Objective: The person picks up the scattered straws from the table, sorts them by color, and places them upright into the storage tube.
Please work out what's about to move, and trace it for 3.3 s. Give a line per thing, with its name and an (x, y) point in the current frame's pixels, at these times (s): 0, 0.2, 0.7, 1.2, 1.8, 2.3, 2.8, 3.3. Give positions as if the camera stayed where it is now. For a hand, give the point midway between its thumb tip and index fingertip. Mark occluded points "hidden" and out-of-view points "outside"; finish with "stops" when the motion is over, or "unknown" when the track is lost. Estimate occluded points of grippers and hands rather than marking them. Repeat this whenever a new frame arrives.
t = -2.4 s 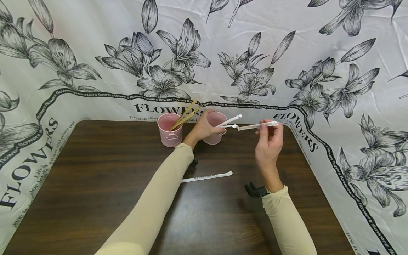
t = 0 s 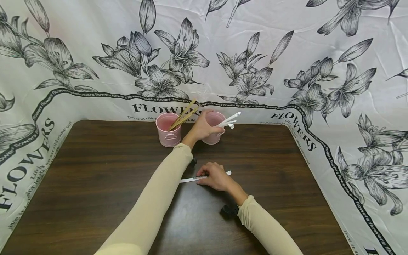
white paper-wrapped straw: (204, 177) (205, 179) (225, 166) (244, 145) (258, 120) (235, 118) (226, 119) (228, 124)
right hand: (193, 180) (196, 181) (217, 167) (238, 142) (248, 117) (230, 116) (222, 118) (225, 126)

